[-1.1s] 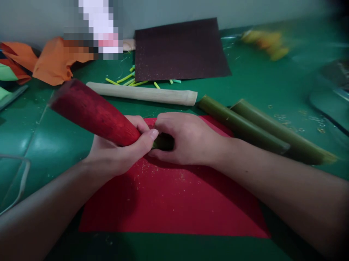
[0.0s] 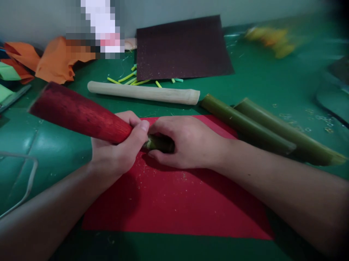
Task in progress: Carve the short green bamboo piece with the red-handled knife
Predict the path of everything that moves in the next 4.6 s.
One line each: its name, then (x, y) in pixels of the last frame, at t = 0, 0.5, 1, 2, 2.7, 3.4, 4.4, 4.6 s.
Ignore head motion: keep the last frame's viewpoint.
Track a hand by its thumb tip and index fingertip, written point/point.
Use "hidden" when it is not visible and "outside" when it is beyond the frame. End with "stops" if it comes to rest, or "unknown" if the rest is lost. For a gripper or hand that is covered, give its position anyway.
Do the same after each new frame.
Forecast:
red-handled knife: (90, 119) (96, 113) (105, 104) (111, 106) (106, 105) (111, 107) (87, 107) (105, 109)
left hand: (146, 120)/(143, 139) (149, 119)/(144, 140) (157, 119)/(145, 141) (156, 124)/(147, 142) (155, 121)/(143, 141) (157, 128)/(142, 147) (152, 117)/(143, 141) (158, 128)/(143, 150)

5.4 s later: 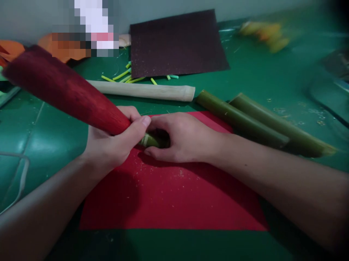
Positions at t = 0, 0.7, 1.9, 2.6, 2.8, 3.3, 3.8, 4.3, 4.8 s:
red-handled knife: (76, 97) (106, 106) (98, 107) (95, 108) (100, 115) (79, 104) (83, 115) (95, 93) (87, 97)
short green bamboo piece: (155, 140) (164, 140) (162, 138) (161, 139) (163, 138) (156, 137) stops
left hand: (150, 116)/(137, 137) (157, 128)/(143, 148) (153, 124)/(144, 142) (157, 130)/(141, 150) (157, 135)/(142, 153) (154, 117)/(138, 138) (152, 112)/(147, 127) (155, 116)/(140, 140) (151, 109)/(144, 124)
right hand: (147, 149)/(151, 138) (148, 148)/(162, 138) (146, 149)/(159, 140) (145, 148)/(160, 141) (146, 148)/(159, 142) (146, 148)/(156, 138) (148, 147)/(156, 135) (147, 148)/(153, 135) (148, 147)/(158, 135)

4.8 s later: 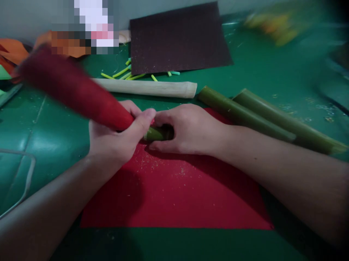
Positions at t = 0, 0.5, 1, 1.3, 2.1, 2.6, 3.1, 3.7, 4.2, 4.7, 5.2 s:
red-handled knife: (85, 94) (86, 89) (89, 84) (90, 81) (88, 90) (98, 91) (81, 86) (84, 93) (98, 96) (106, 105) (77, 99)
left hand: (152, 106)/(144, 122) (156, 103)/(143, 125) (150, 109)/(143, 124) (146, 108)/(137, 126) (150, 110)/(141, 129) (151, 109)/(143, 125) (147, 102)/(137, 125) (146, 99)/(140, 118) (152, 112)/(138, 135) (156, 118)/(142, 139) (148, 100)/(142, 121)

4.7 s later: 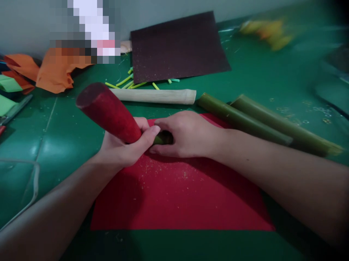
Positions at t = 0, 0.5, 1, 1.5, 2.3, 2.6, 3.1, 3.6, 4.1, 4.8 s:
red-handled knife: (113, 117) (89, 114) (92, 117) (95, 113) (99, 116) (104, 115) (103, 121) (113, 115) (104, 118) (117, 111)
short green bamboo piece: (162, 138) (155, 139) (157, 139) (157, 139) (159, 139) (161, 140) (162, 140) stops
left hand: (159, 126)/(146, 146) (151, 112)/(145, 130) (154, 114)/(145, 137) (153, 111)/(144, 135) (154, 113)/(143, 137) (155, 114)/(143, 138) (153, 118)/(143, 141) (158, 125)/(142, 147) (156, 117)/(145, 134) (164, 123)/(143, 146)

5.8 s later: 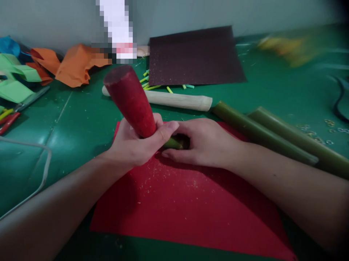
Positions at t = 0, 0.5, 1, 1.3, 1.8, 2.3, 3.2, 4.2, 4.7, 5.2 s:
red-handled knife: (134, 104) (120, 124) (120, 131) (124, 134) (125, 136) (123, 110) (133, 105) (120, 101) (123, 104) (121, 102)
left hand: (176, 123)/(156, 141) (169, 123)/(158, 140) (170, 126)/(160, 143) (170, 125)/(160, 142) (168, 125)/(159, 143) (170, 123)/(159, 140) (171, 121)/(158, 137) (173, 112)/(153, 136) (178, 119)/(158, 138) (173, 112)/(158, 132)

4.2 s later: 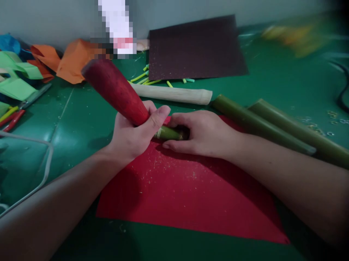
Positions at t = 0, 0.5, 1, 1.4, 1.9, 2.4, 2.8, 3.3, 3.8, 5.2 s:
left hand: (172, 104)/(153, 129) (176, 111)/(157, 131) (172, 105)/(158, 125) (169, 107)/(156, 124) (170, 108)/(158, 126) (169, 110)/(159, 123) (174, 110)/(158, 128) (174, 112)/(159, 128) (169, 111)/(158, 125) (168, 111)/(158, 125)

